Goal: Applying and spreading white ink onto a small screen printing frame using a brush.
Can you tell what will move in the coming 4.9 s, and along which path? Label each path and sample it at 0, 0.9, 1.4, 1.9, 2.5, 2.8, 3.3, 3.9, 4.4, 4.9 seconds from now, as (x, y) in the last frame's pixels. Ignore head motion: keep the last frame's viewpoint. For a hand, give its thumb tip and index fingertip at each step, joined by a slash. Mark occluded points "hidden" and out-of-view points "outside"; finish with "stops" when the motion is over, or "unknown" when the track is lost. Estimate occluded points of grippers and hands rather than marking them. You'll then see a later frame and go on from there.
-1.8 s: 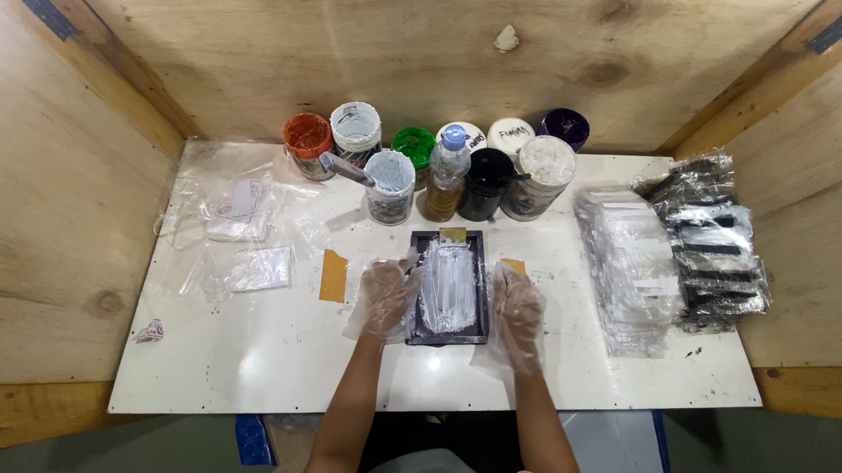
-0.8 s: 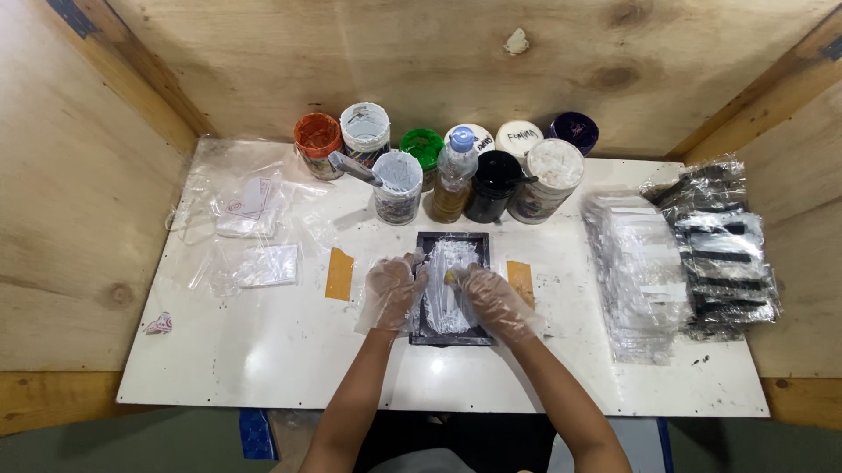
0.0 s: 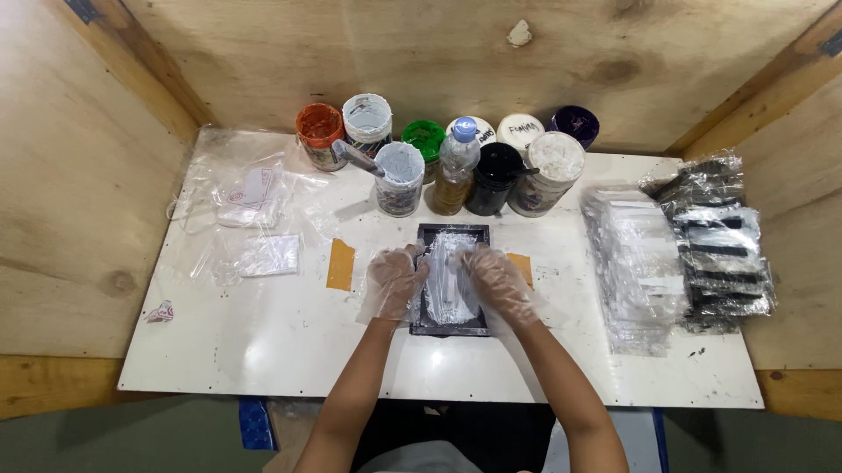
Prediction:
small dark screen printing frame: (451, 280) (452, 279) (455, 283) (453, 282) (453, 281) (453, 281) (453, 280) (454, 280) (452, 277) (412, 275)
small yellow squeegee: (457, 260) (458, 313) (459, 279) (462, 282) (458, 228) (459, 230) (459, 230) (459, 230) (452, 224) (415, 216)
left hand: (429, 264)/(415, 258) (430, 265)/(414, 259) (427, 269)/(416, 262) (435, 269)/(414, 262) (430, 266)/(415, 259) (426, 262)/(407, 255) (437, 266)/(412, 250) (434, 287)/(432, 273) (413, 277)/(421, 263) (368, 286)/(376, 269)
right hand: (466, 262)/(470, 258) (472, 299)/(477, 300) (466, 284)/(476, 291) (456, 288)/(472, 293) (459, 228)/(463, 218) (494, 240)/(497, 240) (502, 276)/(507, 284) (504, 274)/(508, 277) (507, 264)/(509, 278) (507, 265)/(506, 266)

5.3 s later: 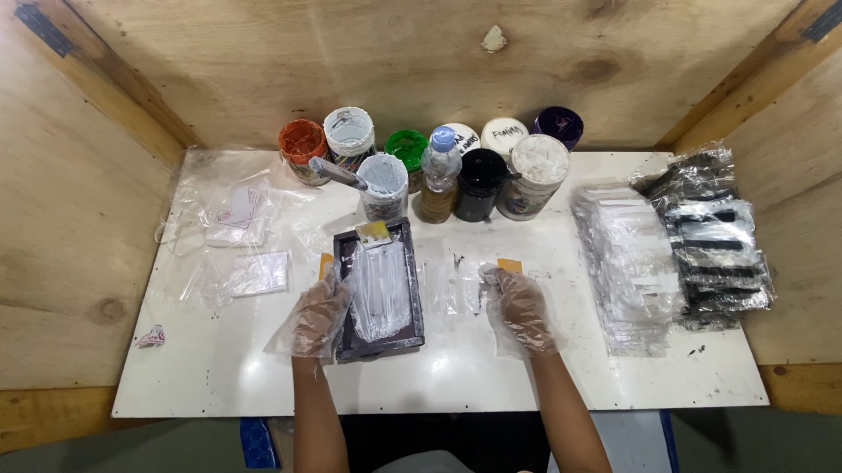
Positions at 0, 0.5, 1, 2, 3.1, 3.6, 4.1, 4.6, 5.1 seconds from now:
small dark screen printing frame: (378, 289) (385, 289) (404, 290) stops
small yellow squeegee: (372, 233) (384, 233) (409, 239) (410, 247) (411, 313) (409, 287) (405, 325) (415, 261) (406, 273)
left hand: (331, 308)/(345, 285) (348, 302)/(360, 284) (364, 301)/(377, 288) (382, 281)/(370, 267) stops
right hand: (487, 279)/(485, 275) (484, 283)/(489, 275) (489, 278)/(490, 272) (412, 241)/(414, 244) (412, 311)/(418, 316) (407, 292)/(421, 300) (418, 320)/(430, 311) (421, 265)/(423, 263) (417, 265)/(416, 276)

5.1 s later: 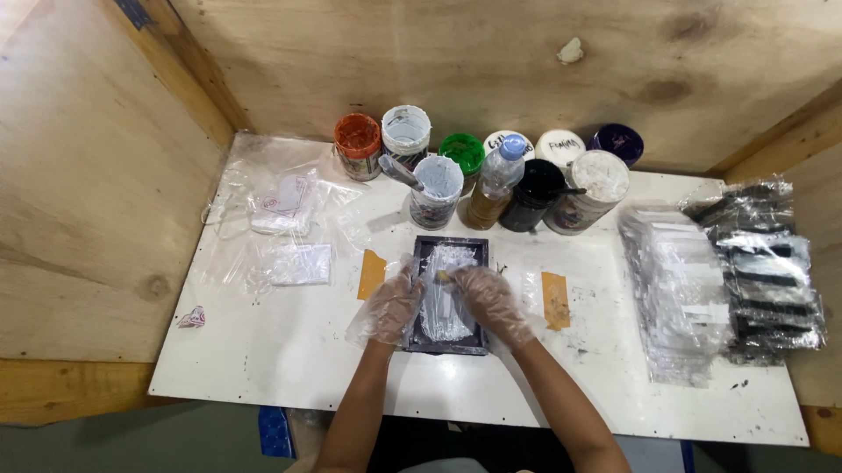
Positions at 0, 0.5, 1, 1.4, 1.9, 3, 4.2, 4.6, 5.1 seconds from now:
small dark screen printing frame: (447, 296) (445, 297) (448, 297) (448, 297) (446, 294) (444, 293) (381, 289) (398, 292) (410, 294)
small yellow squeegee: (445, 277) (447, 328) (451, 316) (459, 318) (451, 243) (447, 241) (383, 232) (408, 240) (418, 243)
left hand: (423, 281)/(410, 271) (420, 285)/(411, 273) (418, 281)/(408, 270) (421, 282)/(411, 271) (423, 283)/(411, 273) (379, 282)/(399, 280) (339, 293)/(354, 278) (363, 300)/(373, 286) (373, 301)/(388, 286)
right hand: (465, 272)/(463, 283) (469, 331)/(464, 327) (467, 325)/(465, 323) (464, 318)/(464, 320) (463, 250)/(472, 244) (544, 290)/(549, 276) (545, 294)/(545, 274) (545, 294)/(548, 280) (543, 291)/(548, 287)

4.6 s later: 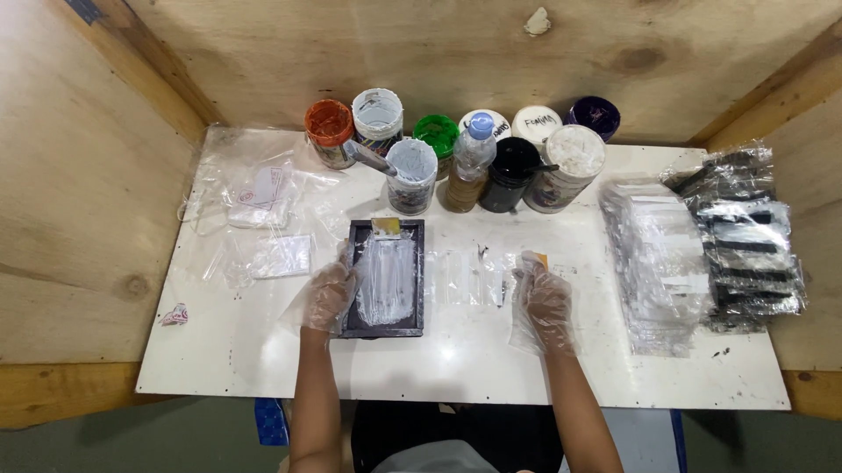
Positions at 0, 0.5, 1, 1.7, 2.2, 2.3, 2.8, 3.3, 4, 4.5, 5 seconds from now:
small dark screen printing frame: (382, 279) (391, 280) (394, 280) stops
small yellow squeegee: (385, 226) (392, 229) (390, 231) (389, 251) (391, 306) (391, 309) (397, 259) (393, 313) (387, 298) (388, 297) (398, 311)
left hand: (346, 289)/(356, 274) (355, 289)/(368, 274) (351, 295)/(359, 284) (358, 277)/(358, 274) (363, 278)/(365, 275) stops
right hand: (523, 273)/(527, 259) (519, 270)/(524, 265) (414, 236)/(415, 227) (397, 250)/(406, 259) (414, 305)/(419, 307) (414, 310)/(421, 309) (405, 258)/(421, 253) (407, 304)/(410, 311) (389, 305)/(394, 312) (396, 284)/(390, 306) (415, 303)/(423, 297)

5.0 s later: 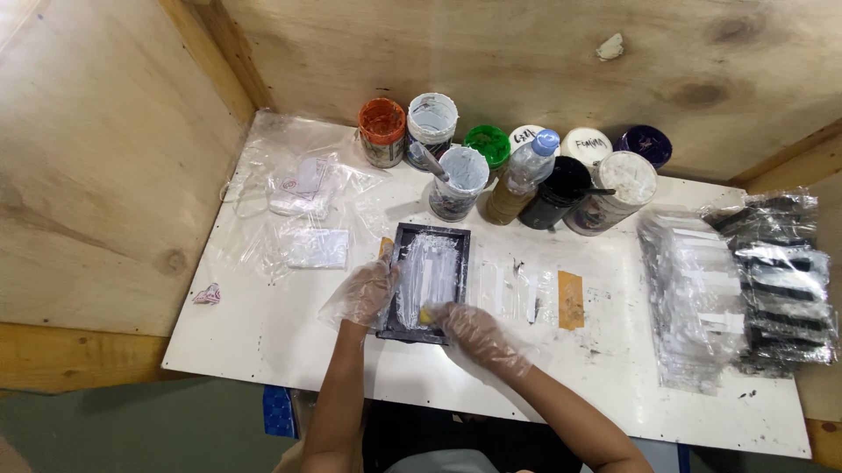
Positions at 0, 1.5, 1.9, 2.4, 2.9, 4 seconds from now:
small dark screen printing frame: (425, 282) (418, 282) (407, 276) (374, 281) (342, 281) (292, 286)
small yellow squeegee: (429, 315) (435, 231) (424, 221) (378, 226) (335, 223) (276, 230)
clear plastic sheet with white printed stripes: (487, 285) (487, 285) (487, 285) (482, 292) (464, 289) (443, 285)
left hand: (391, 279)/(395, 272) (383, 280)/(388, 267) (391, 282)/(399, 259) (319, 273)/(345, 269) (302, 295)/(312, 274) (239, 296)/(251, 299)
right hand: (447, 309)/(454, 304) (552, 262)/(554, 270) (554, 285)/(560, 278) (528, 290)/(516, 282) (515, 303)/(504, 279) (494, 292)/(498, 271)

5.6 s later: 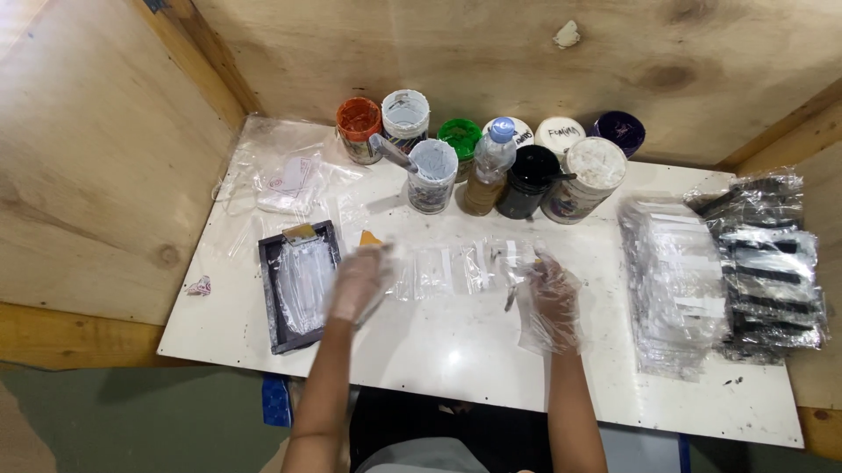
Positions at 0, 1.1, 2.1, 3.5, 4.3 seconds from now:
clear plastic sheet with white printed stripes: (457, 268) (478, 262) (481, 268) (479, 245) (601, 237)
left hand: (383, 264)/(386, 256) (417, 254)/(414, 245) (431, 243)/(421, 227) (466, 188)/(455, 167) (601, 175)/(607, 163)
right hand: (533, 272)/(538, 245) (552, 260)/(570, 243) (567, 273)/(590, 248) (553, 272)/(552, 246) (662, 277)/(725, 288)

